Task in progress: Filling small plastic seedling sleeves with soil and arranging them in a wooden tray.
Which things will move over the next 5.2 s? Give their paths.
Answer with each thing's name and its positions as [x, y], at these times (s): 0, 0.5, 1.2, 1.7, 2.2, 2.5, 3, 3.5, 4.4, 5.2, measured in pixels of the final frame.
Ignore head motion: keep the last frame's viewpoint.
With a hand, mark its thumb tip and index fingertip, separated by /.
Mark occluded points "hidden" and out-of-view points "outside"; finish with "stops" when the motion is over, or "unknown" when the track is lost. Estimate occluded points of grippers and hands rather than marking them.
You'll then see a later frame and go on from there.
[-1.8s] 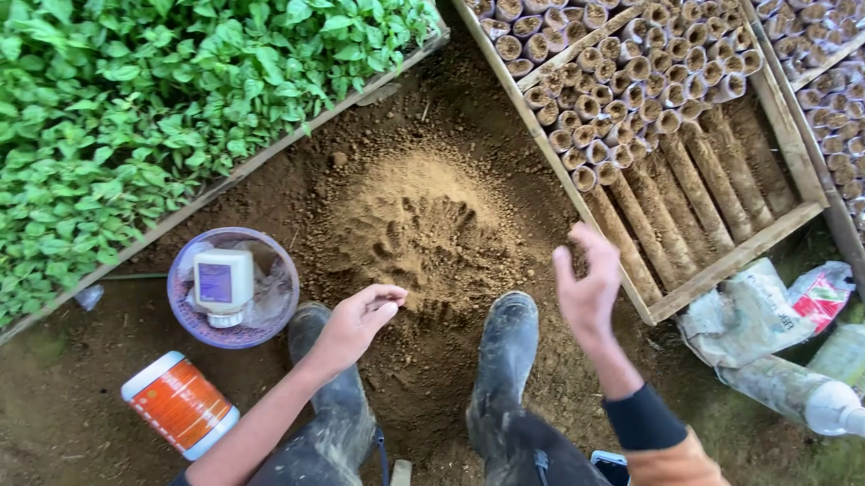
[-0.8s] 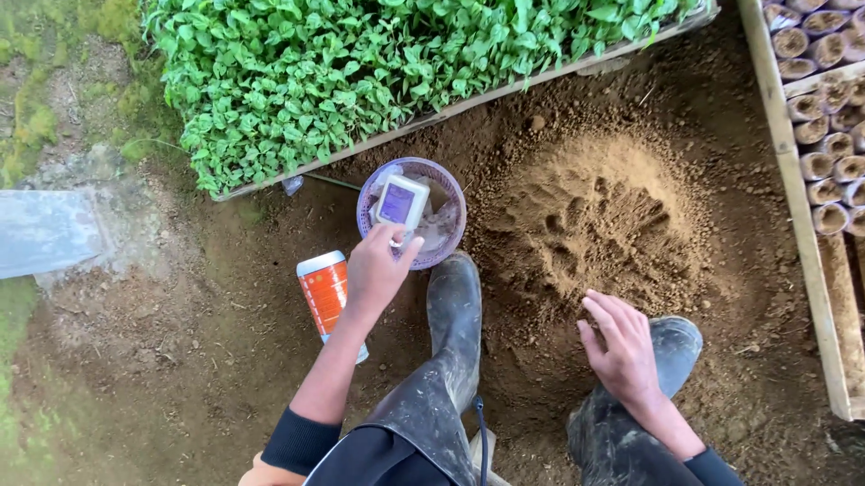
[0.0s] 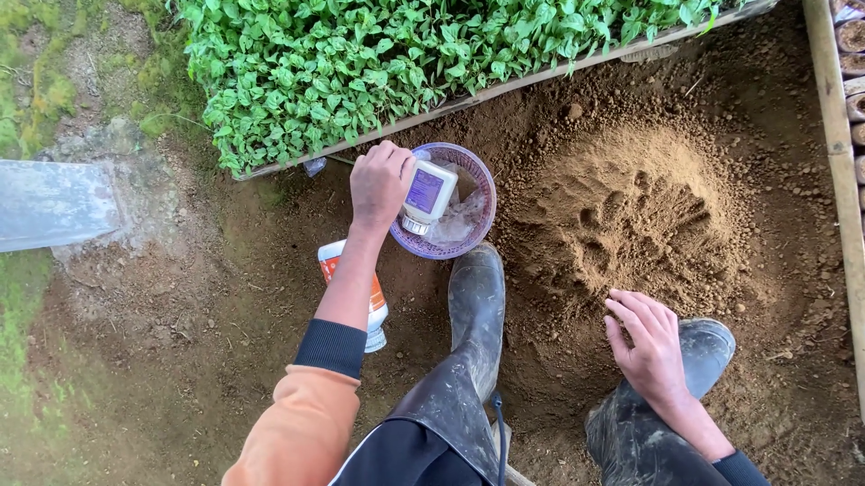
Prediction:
small clear plastic seedling sleeve: hidden [422, 185] [620, 293] [615, 288] [613, 288] [628, 286] [607, 302] [602, 296] [604, 296] [580, 296]
left hand: [411, 156]/[409, 155] [437, 172]/[441, 181] [599, 305]/[608, 286] [620, 295]/[613, 303] [607, 285]/[606, 286] [610, 287]/[608, 290] [610, 292]/[610, 300] [600, 282]/[598, 287] [593, 292]/[592, 264] [575, 279]/[595, 253]
right hand: [605, 322]/[608, 301] [615, 302]/[613, 287] [642, 289]/[639, 288] [610, 306]/[623, 298] [625, 301]/[624, 302] [649, 294]/[644, 268] [622, 300]/[617, 311] [626, 300]/[622, 310] [619, 297]/[618, 303] [566, 310]/[581, 268]

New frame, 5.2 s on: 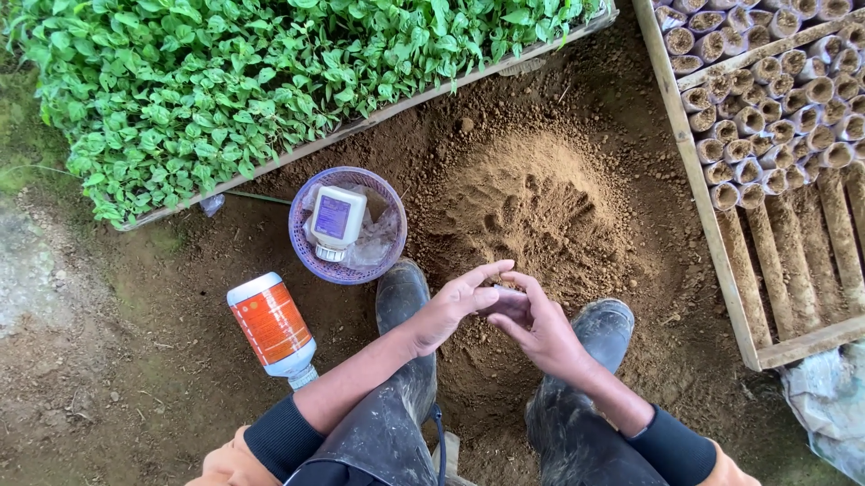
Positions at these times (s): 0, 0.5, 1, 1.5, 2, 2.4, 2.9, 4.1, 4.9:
small clear plastic seedling sleeve: [506, 304] [464, 293] [494, 288] [503, 272] [500, 273] [490, 270] [497, 277] stops
left hand: [496, 290]/[512, 261] [480, 346]/[479, 325] [508, 332]/[493, 315] [510, 322]/[499, 299] [507, 324]/[489, 298] [501, 322]/[483, 295] [505, 328]/[487, 299] [502, 325]/[482, 298] [503, 323]/[481, 296]
right hand: [496, 318]/[504, 276] [471, 287]/[477, 228] [504, 292]/[499, 265] [538, 271]/[526, 257] [520, 287]/[505, 267] [523, 283]/[508, 268] [515, 288]/[503, 272] [527, 294]/[520, 267] [537, 302]/[555, 257]

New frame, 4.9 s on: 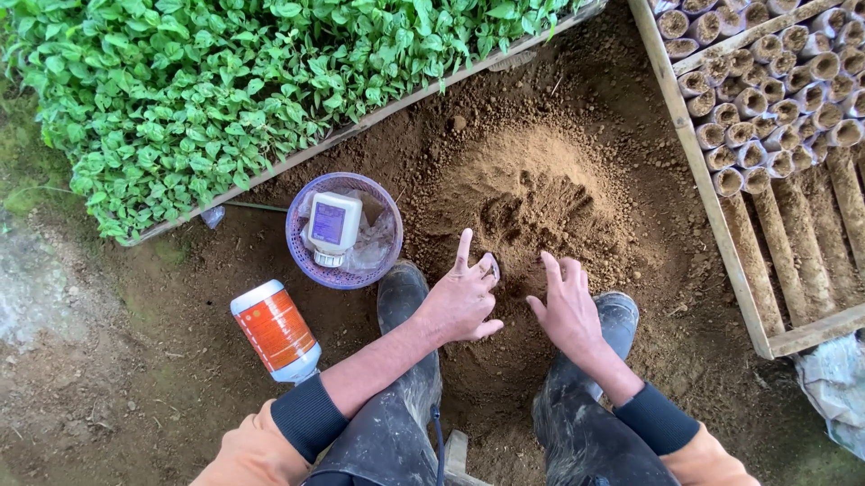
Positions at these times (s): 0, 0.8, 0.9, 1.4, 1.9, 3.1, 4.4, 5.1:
left hand: [497, 320]/[474, 294] [496, 317]/[477, 295] [497, 319]/[476, 294] [495, 316]/[474, 290] [491, 315]/[472, 288] [487, 310]/[470, 287] [483, 239]/[494, 255] [503, 237]/[513, 266]
right hand: [532, 297]/[548, 252] [520, 273]/[502, 253] [504, 288]/[501, 249] [511, 289]/[493, 267] [524, 274]/[506, 265] [498, 276]/[486, 265] [512, 267]/[511, 238] [505, 280]/[490, 273]

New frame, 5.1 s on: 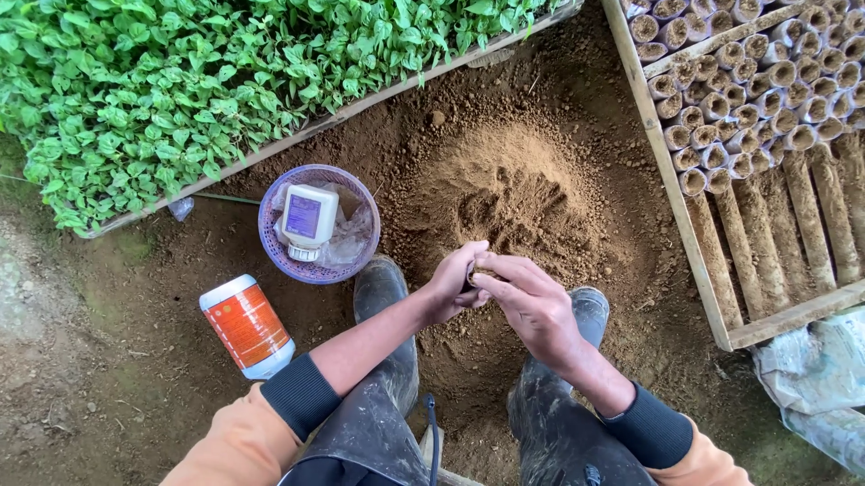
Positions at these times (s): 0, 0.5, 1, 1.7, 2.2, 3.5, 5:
small clear plastic seedling sleeve: [473, 275] [488, 279] [491, 292] [489, 291] [486, 280] [461, 271] [485, 280]
left hand: [484, 242]/[495, 270] [496, 242]/[510, 278] [506, 270]/[506, 294] [506, 266]/[507, 290] [498, 257]/[505, 272] [471, 246]/[475, 259] [493, 252]/[502, 272]
right hand: [487, 286]/[472, 279] [483, 314]/[480, 282] [515, 299]/[498, 292] [515, 296]/[486, 283] [524, 295]/[484, 279] [510, 277]/[505, 247] [481, 306]/[477, 273]

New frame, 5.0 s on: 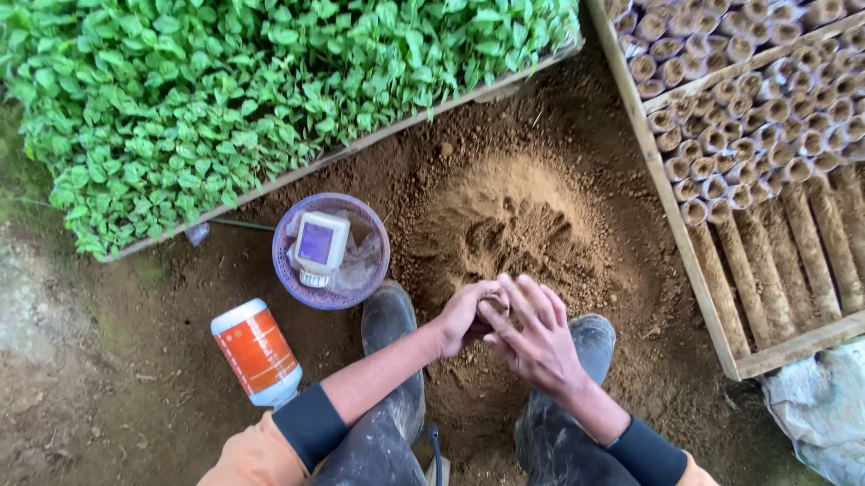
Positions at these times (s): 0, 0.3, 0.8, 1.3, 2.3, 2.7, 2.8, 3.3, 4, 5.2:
small clear plastic seedling sleeve: [489, 309] [487, 305] [491, 305] [500, 298] outside outside outside outside hidden hidden
left hand: [497, 281]/[506, 301] [491, 276]/[499, 297] [494, 277]/[506, 298] [482, 264]/[527, 280] [505, 340]/[524, 323] unknown
right hand: [486, 335]/[482, 303] [485, 338]/[478, 303] [489, 336]/[484, 295] [495, 325]/[498, 295] outside outside outside outside [811, 188]/[802, 188] [535, 322]/[533, 305]

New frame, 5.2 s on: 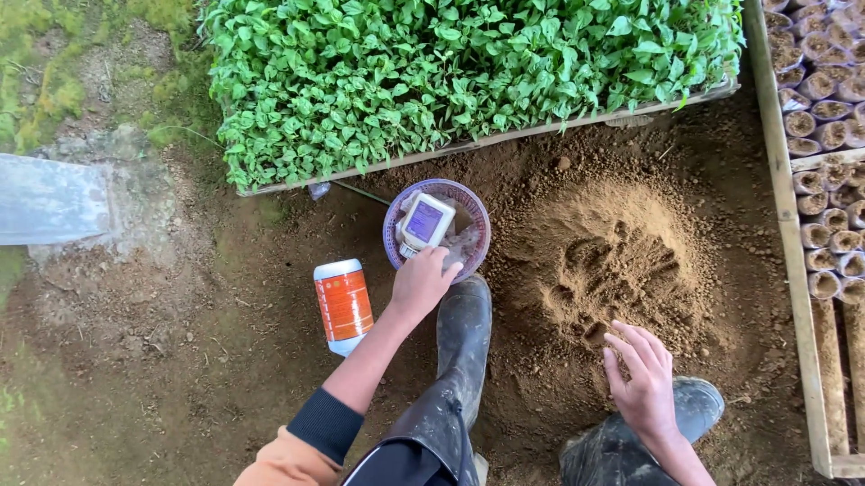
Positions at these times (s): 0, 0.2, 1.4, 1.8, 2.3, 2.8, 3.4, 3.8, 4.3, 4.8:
small clear plastic seedling sleeve: hidden hidden [554, 329] [567, 316] [563, 322] [556, 311] [558, 322] [564, 314] [542, 313] [553, 314]
left hand: [455, 265]/[442, 261] [448, 263]/[437, 266] [550, 312]/[549, 336] [547, 308]/[551, 300] [558, 327]/[556, 283] [544, 296]/[540, 261] [554, 316]/[556, 274] [553, 330]/[566, 300] [563, 378]/[557, 337] [555, 381]/[546, 341]
right hand: [605, 354]/[607, 334] [608, 354]/[609, 335] [571, 325]/[555, 327] [585, 319]/[579, 326] [566, 329]/[568, 337] [583, 321]/[572, 322] [580, 317]/[574, 323] [592, 315]/[608, 295] [597, 320]/[636, 275] [582, 318]/[570, 309]

